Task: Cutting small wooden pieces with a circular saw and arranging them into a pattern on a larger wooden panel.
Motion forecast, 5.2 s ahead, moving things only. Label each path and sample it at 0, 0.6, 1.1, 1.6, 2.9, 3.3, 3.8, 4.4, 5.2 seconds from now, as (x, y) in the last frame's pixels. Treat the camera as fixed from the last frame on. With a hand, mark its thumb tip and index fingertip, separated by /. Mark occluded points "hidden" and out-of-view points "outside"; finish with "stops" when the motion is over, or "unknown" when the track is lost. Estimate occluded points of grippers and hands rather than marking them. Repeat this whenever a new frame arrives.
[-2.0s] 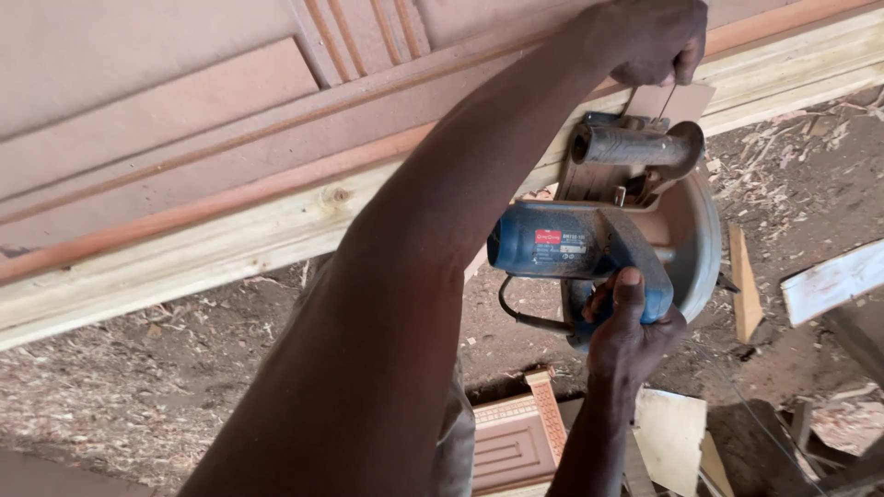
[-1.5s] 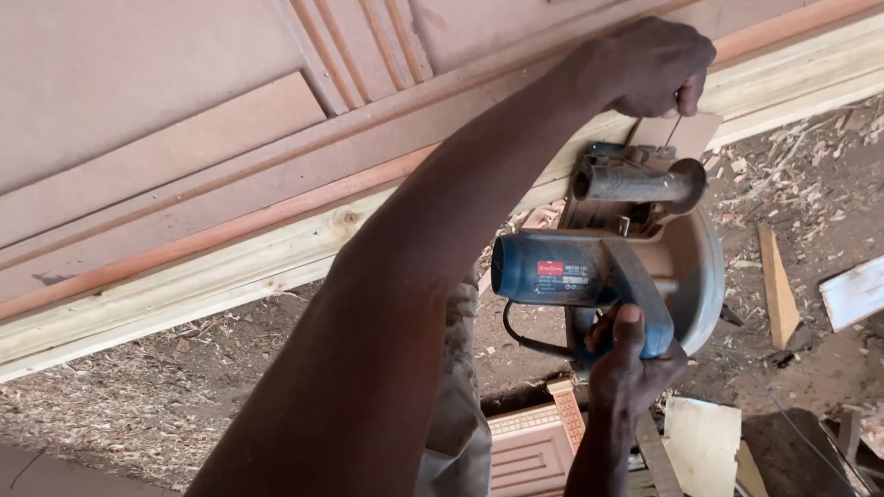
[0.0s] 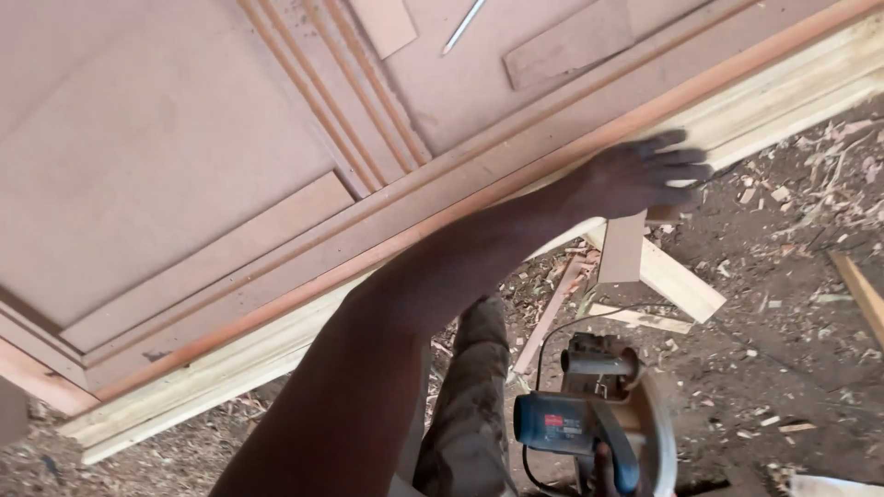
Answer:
blue circular saw: (597, 421) (540, 391) (527, 380) (534, 383) (636, 380) (630, 342) (619, 333) (626, 307) (631, 266)
tan fibreboard piece: (663, 210) (554, 118) outside (448, 34) stops
brown fibreboard piece: hidden hidden hidden outside (682, 191) (672, 183) (673, 184) (682, 171) (689, 153)
left hand: (687, 209)/(696, 195) (576, 150)/(592, 88) (667, 15)/outside (638, 95)/(638, 76) (665, 174)/(677, 123) (650, 144)/(658, 130) (644, 135)/(651, 146) (640, 132)/(651, 144) (642, 128)/(672, 138)
right hand: (601, 451)/(602, 454) (543, 397)/(545, 402) (522, 391)/(529, 392) (527, 393)/(535, 393) (639, 429)/(640, 428) (641, 396)/(634, 405) (635, 369)/(613, 390) (646, 344)/(625, 369) (656, 292)/(634, 332)

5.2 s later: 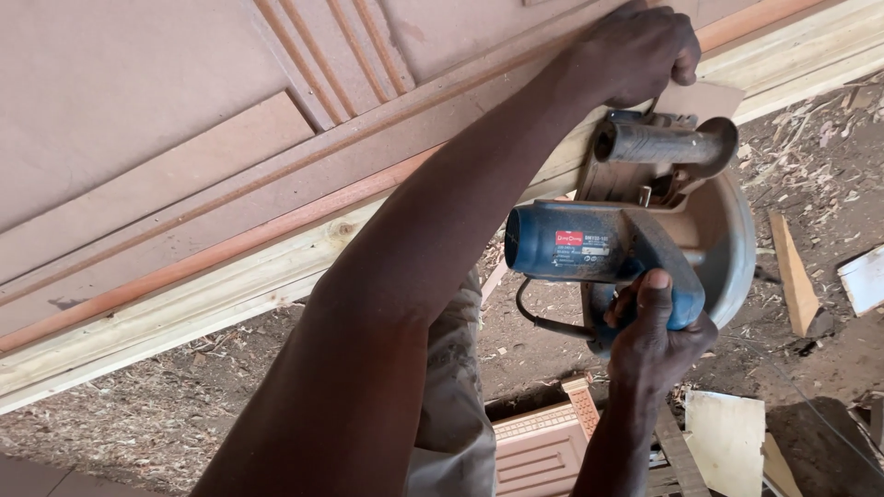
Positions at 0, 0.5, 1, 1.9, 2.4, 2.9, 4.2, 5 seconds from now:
blue circular saw: (633, 237) (631, 245) (582, 350) (572, 353) (609, 352) (603, 302) (628, 241) (559, 331)
brown fibreboard piece: (698, 105) (705, 106) (709, 135) (649, 179) (657, 151) (661, 131) (689, 94) (657, 92)
left hand: (653, 69)/(684, 85) (687, 98)/(684, 89) (674, 91)/(696, 73) (699, 116)/(750, 120) (695, 83)/(701, 65) (697, 73)/(674, 71) (656, 43)/(664, 45) (606, 48)/(670, 1)
right hand: (658, 271)/(623, 304) (645, 283)/(629, 289) (590, 385)/(580, 392) (586, 382)/(568, 394) (621, 402)/(608, 406) (619, 368)/(600, 362) (652, 269)/(621, 306) (568, 352)/(573, 356)

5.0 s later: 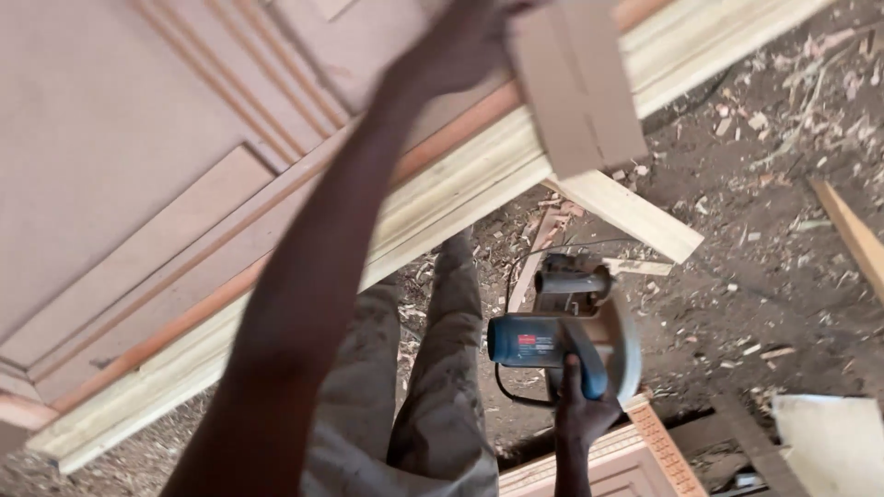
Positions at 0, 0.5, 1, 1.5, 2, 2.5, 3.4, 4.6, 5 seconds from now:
blue circular saw: (566, 338) (531, 324) (508, 318) (499, 311) (504, 286) (504, 286) (504, 286) hidden hidden
brown fibreboard piece: (577, 83) (491, 95) (530, 140) (534, 182) (562, 265) (570, 303) (427, 163) hidden hidden
tan fibreboard strip: hidden hidden hidden hidden hidden (447, 286) (131, 107) stops
left hand: (521, 54)/outside outside (508, 37)/(506, 38) (505, 84)/(504, 95) (557, 211)/(534, 236) (450, 182)/(458, 231) outside outside outside
right hand: (572, 358)/(582, 363) (535, 327)/(545, 344) (504, 316)/(512, 332) (488, 302)/(493, 317) (572, 283)/(525, 251) (598, 293)/(549, 292) (434, 188)/(456, 152) outside outside

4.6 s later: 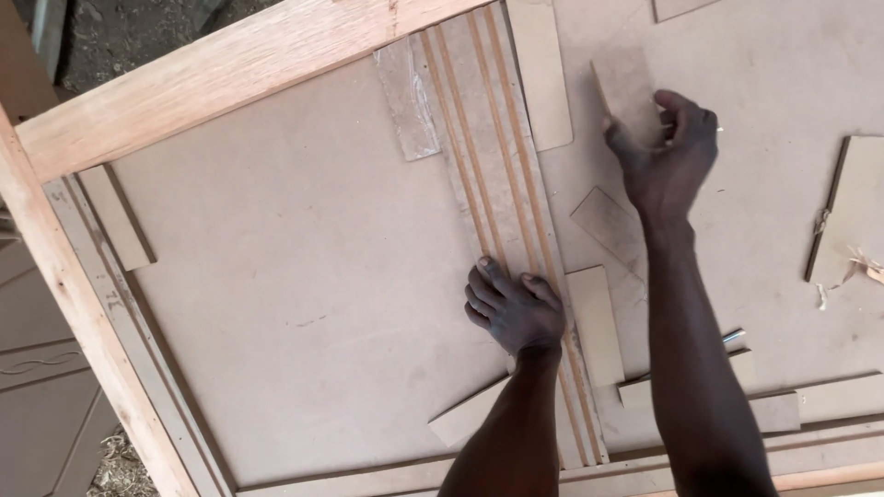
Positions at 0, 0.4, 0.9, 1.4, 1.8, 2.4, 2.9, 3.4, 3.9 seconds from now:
brown fibreboard piece: (627, 94) (532, 50) (533, 43) (562, 43) (634, 48) (536, 63) stops
long tan fibreboard strip: (541, 72) (541, 72) (541, 72) (541, 72) (541, 72) (660, 50) (582, 66) (575, 64) (575, 78)
right hand: (607, 121)/(658, 98) (536, 58)/(562, 54) (532, 60)/(569, 43) (583, 25)/(600, 19) (560, 70)/(610, 33) (674, 25)/(702, 37) (556, 89)/(592, 69) (562, 88)/(585, 51) (572, 106)/(582, 84)

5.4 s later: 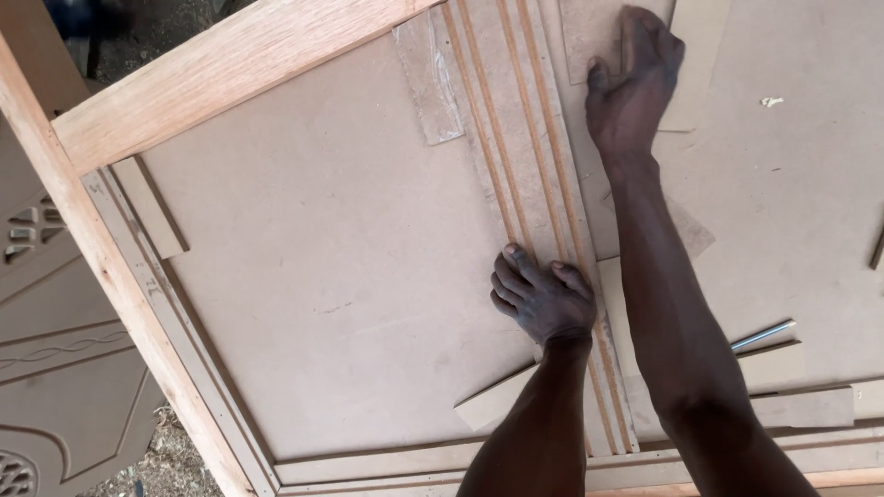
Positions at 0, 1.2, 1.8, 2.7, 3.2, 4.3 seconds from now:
brown fibreboard piece: (591, 34) (552, 33) hidden hidden hidden hidden
long tan fibreboard strip: (698, 55) (589, 34) (554, 29) (554, 77) stops
short mottled brown board piece: (684, 232) (684, 232) (684, 232) (684, 232) (647, 191) (616, 183)
right hand: (599, 62)/(627, 11) (576, 99)/(607, 52) (552, 35)/(571, 1) (676, 161)/(696, 141) (615, 220)/(659, 186) (633, 215)/(628, 186)

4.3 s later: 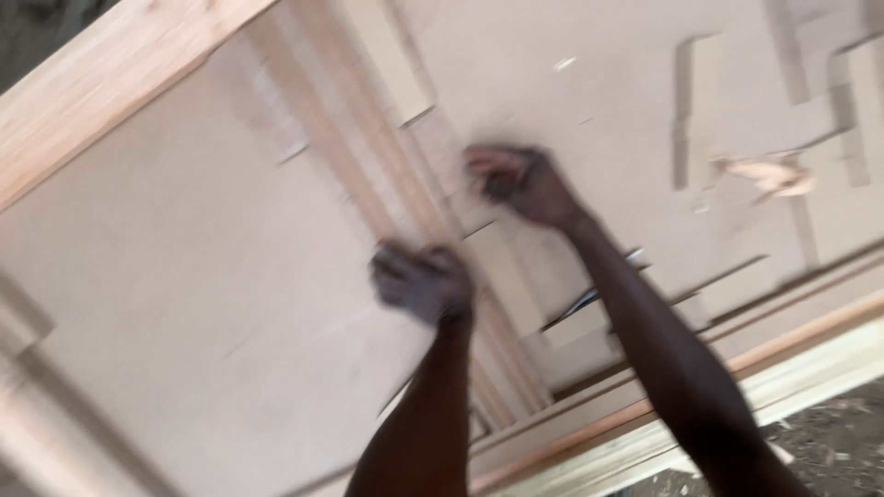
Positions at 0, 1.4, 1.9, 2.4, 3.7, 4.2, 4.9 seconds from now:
tan fibreboard piece: (580, 326) (580, 326) (580, 326) (611, 314) (592, 347) stops
tan fibreboard strip: (699, 110) (600, 177) (600, 172) (608, 185) stops
mottled brown board piece: (670, 322) (670, 322) (670, 322) (670, 322) (670, 322) (665, 330) (723, 307)
right hand: (479, 191)/(469, 167) (604, 216)/(638, 193) (628, 230)/(631, 214) (593, 345)/(569, 320) (587, 329)/(626, 302) (658, 323)/(712, 315) (725, 293)/(777, 282)

